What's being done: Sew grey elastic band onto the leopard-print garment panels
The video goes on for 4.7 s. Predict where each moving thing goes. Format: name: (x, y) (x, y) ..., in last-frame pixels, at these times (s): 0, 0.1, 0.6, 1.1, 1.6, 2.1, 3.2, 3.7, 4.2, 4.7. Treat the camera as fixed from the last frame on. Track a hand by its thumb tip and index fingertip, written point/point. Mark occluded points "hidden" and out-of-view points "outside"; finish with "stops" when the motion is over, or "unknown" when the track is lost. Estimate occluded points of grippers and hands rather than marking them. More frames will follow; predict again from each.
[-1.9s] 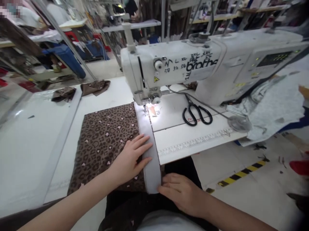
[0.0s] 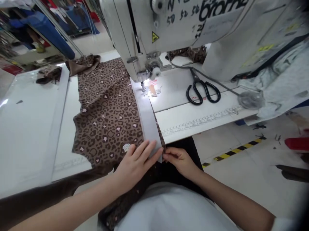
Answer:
leopard-print garment panel: (107, 116) (108, 115) (110, 117) (110, 117) (110, 117) (104, 116) (105, 104) (103, 90) (103, 93) (102, 92)
grey elastic band: (147, 116) (148, 117) (150, 120) (150, 119) (149, 118) (147, 122) (140, 101) (134, 86) (130, 82) (131, 83)
left hand: (148, 161)/(161, 152) (150, 161)/(161, 154) (159, 171)/(166, 166) (161, 170)/(167, 167) (166, 170)/(168, 170) (142, 132)/(146, 121) (141, 115)/(145, 103) (136, 97)/(138, 91) (139, 102)/(144, 99) (141, 113)/(146, 103)
right hand: (164, 156)/(163, 159) (165, 160)/(165, 164) (167, 169)/(170, 173) (173, 159)/(170, 171) (174, 167)/(168, 164) (167, 167)/(161, 169) (156, 129)/(151, 134) (147, 106)/(146, 112) (146, 102)/(145, 106) (149, 105)/(146, 105)

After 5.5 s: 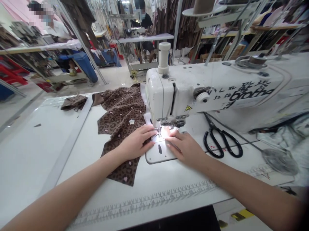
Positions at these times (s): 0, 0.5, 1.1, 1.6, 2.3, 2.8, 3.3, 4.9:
leopard-print garment panel: (122, 123) (117, 118) (42, 165) (66, 136) (81, 132) (85, 131) (86, 130) (70, 136)
grey elastic band: (147, 114) (145, 113) outside (60, 171) (77, 163) (82, 161) (84, 159) (115, 148)
black scissors: (219, 137) (219, 137) (219, 137) (219, 137) (219, 137) (219, 137) (219, 137) (225, 157)
left hand: (154, 142)/(159, 133) (144, 139)/(146, 143) (109, 157)/(109, 144) (154, 127)/(152, 121) (156, 139)/(156, 128) (156, 143)/(160, 138) (156, 143)/(161, 137) (154, 131)/(150, 129)
right hand: (170, 145)/(166, 142) (161, 160)/(153, 155) outside/(103, 202) (165, 162)/(160, 146) (168, 156)/(162, 142) (168, 156)/(162, 140) (169, 156)/(163, 139) (219, 159)/(226, 159)

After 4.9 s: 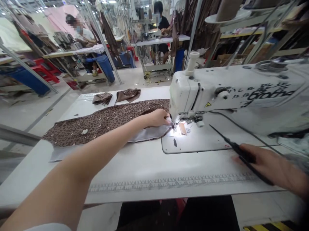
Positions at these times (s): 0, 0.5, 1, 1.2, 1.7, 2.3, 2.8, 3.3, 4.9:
leopard-print garment panel: (106, 122) (103, 141) (107, 145) (108, 144) (112, 144) (113, 143) (118, 149) (123, 155) (130, 180)
grey elastic band: (138, 136) (88, 172) (96, 180) (97, 178) (100, 179) (98, 175) (102, 185) (109, 193) (90, 226)
black scissors: (240, 153) (183, 179) (204, 185) (197, 179) (198, 185) (234, 141) (246, 139) stops
left hand: (171, 125)/(167, 123) (159, 165)/(157, 169) (167, 171)/(164, 161) (169, 171)/(165, 167) (172, 183)/(169, 176) (155, 174)/(162, 162) (166, 180)/(173, 170) (187, 205)/(182, 198) (156, 206)/(155, 185)
right hand: (233, 155)/(241, 156) (177, 189)/(185, 178) (193, 188)/(211, 194) (191, 190)/(203, 179) (192, 193)/(209, 189) (236, 148)/(241, 141) (178, 187)/(178, 190) (191, 206)/(192, 199) (192, 207)/(190, 208)

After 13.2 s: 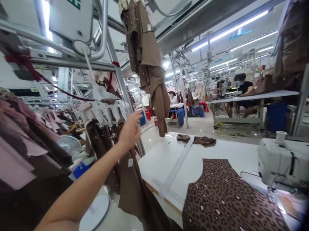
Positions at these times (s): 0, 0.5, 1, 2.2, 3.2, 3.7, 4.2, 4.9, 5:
leopard-print garment panel: (227, 202) (231, 213) (235, 222) (235, 222) (235, 222) (235, 222) (233, 218) (231, 217) (234, 220)
left hand: (139, 127)/(143, 117) (173, 128)/(168, 129) unknown

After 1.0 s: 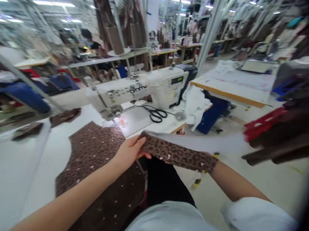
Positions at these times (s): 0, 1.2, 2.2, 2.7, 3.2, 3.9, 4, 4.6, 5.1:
leopard-print garment panel: (99, 173) (99, 173) (99, 173) (99, 173) (98, 168) (97, 169) (98, 169) (97, 167) (97, 166)
grey elastic band: (193, 142) (165, 165) (124, 166) (128, 159) (127, 159) (126, 158) (126, 159) (126, 155) (126, 156)
left hand: (149, 141)/(150, 145) (145, 186)/(150, 182) (107, 135)/(107, 135) (115, 132)/(116, 133) (115, 132)/(115, 134) (117, 135)/(120, 134) (119, 137)/(121, 133) (117, 135)/(120, 129) (118, 137)/(120, 130)

